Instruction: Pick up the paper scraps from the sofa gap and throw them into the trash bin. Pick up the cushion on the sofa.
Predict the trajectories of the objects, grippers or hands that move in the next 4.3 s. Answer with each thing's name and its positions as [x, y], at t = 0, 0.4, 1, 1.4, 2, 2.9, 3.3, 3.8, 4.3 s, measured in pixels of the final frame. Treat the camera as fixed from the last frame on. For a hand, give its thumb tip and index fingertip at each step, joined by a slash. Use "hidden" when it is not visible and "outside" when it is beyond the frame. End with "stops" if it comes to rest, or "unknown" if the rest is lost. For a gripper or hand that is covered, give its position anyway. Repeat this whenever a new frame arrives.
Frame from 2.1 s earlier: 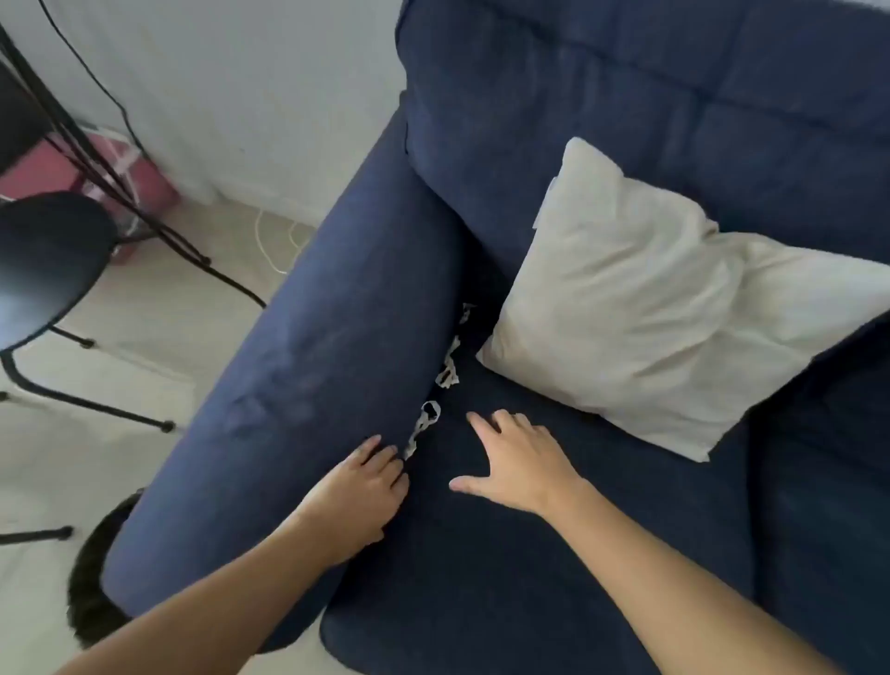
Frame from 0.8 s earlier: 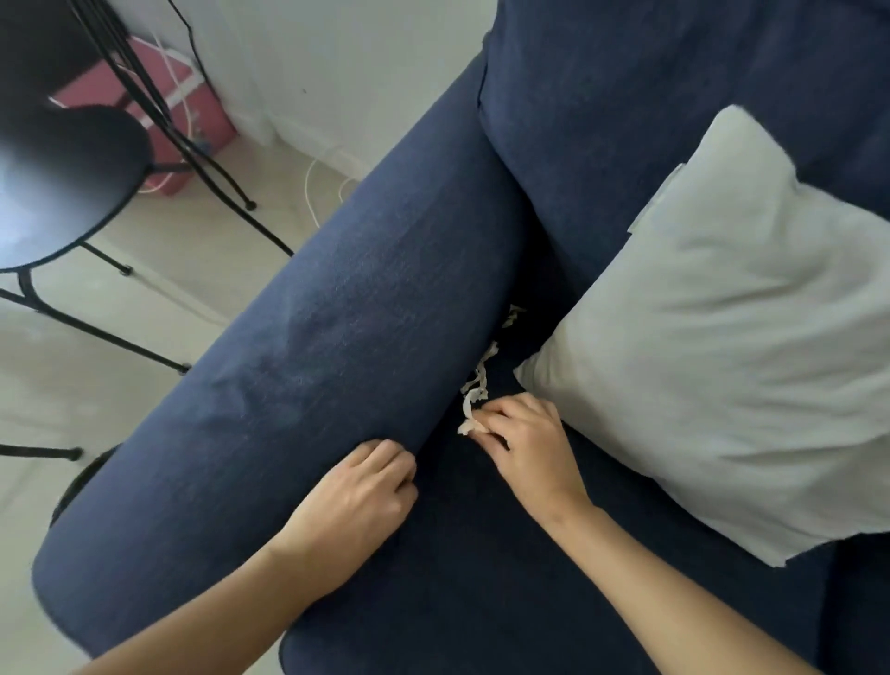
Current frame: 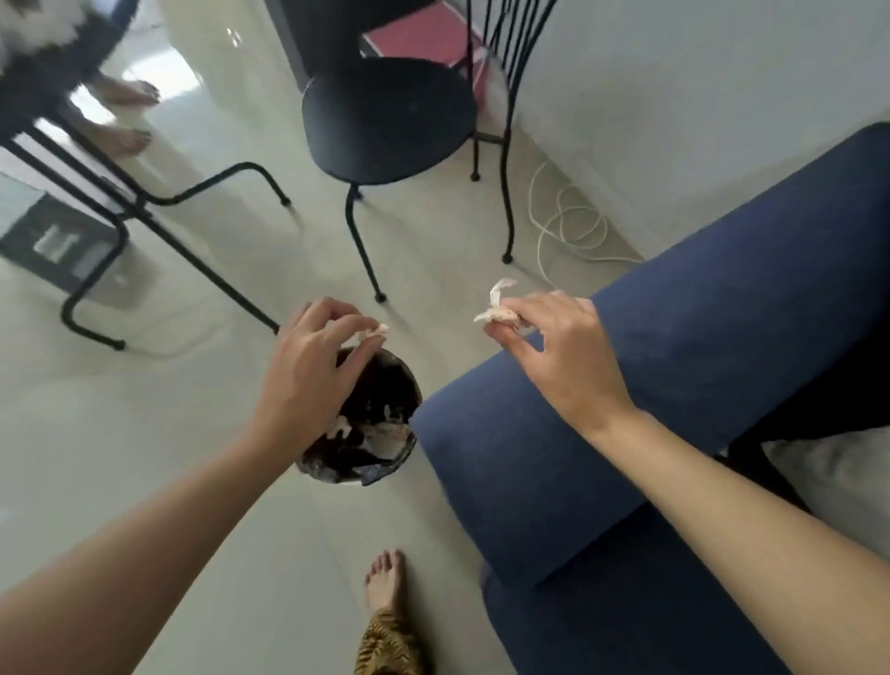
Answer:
white cushion: [841, 480] [841, 480] [841, 480] [841, 480] [841, 480] [882, 480] [878, 473] [838, 577] outside
small crumpled paper scrap: [370, 334] [308, 398] [289, 428] [289, 428] hidden hidden hidden hidden hidden
curled paper scrap: [498, 309] [337, 351] [297, 407] [297, 407] hidden hidden hidden hidden hidden
left hand: [375, 337]/[371, 329] [307, 395]/[304, 388] [290, 409]/[278, 374] [287, 405]/[265, 355] [549, 375]/[529, 282] outside outside outside outside/[753, 604]
right hand: [491, 326]/[498, 324] [356, 364]/[348, 345] [333, 417]/[325, 357] [317, 418]/[322, 340] [571, 380]/[615, 297] outside outside outside outside

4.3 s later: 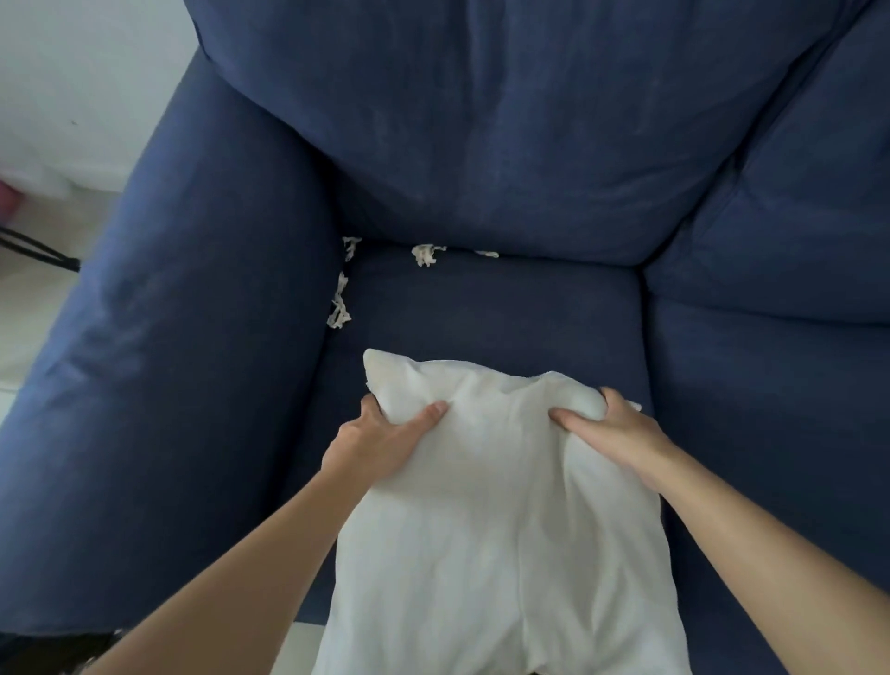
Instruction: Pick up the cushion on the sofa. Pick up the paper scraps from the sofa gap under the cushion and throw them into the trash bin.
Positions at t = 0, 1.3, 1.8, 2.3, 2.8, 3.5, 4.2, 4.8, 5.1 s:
white cushion: [501, 522] [460, 457] stops
long twisted paper scrap: [339, 305] hidden hidden [313, 290] outside outside outside stops
small paper scrap: [350, 248] [350, 248] [351, 246] [339, 223] outside outside outside stops
left hand: [447, 397]/[386, 407] [338, 326]/[348, 288] [349, 315]/[343, 304] [289, 301]/[303, 288] outside outside outside outside [154, 321]/[100, 252]
right hand: [547, 404]/[591, 391] [352, 257]/[355, 249] [362, 244]/[361, 259] [328, 221]/[329, 223] outside outside outside outside [171, 289]/[221, 187]

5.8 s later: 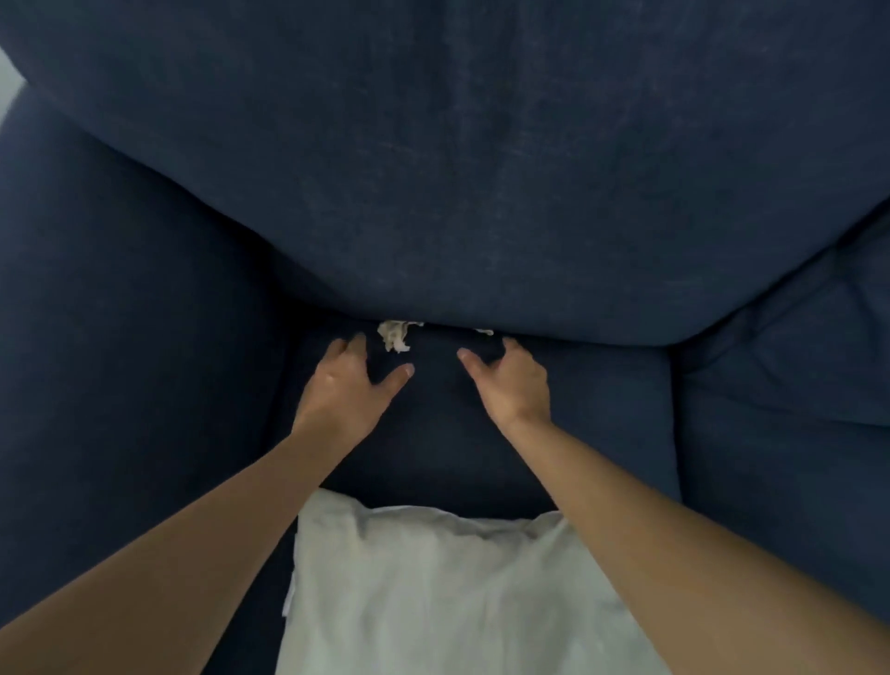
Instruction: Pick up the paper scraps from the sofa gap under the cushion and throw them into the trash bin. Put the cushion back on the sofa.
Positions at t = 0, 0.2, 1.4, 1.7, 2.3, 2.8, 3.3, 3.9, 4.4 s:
wide crumpled paper scrap: [396, 334] [399, 333] [56, 394] outside outside outside hidden hidden hidden
thin paper scrap: [484, 331] [462, 331] [215, 326] outside outside outside hidden hidden hidden
left hand: [410, 364]/[367, 342] [423, 339]/[399, 335] [72, 377]/[89, 375] outside outside outside outside outside outside/[120, 524]
right hand: [460, 345]/[494, 344] [462, 324]/[469, 337] [223, 327]/[209, 324] outside outside outside outside outside [440, 612]/[502, 489]

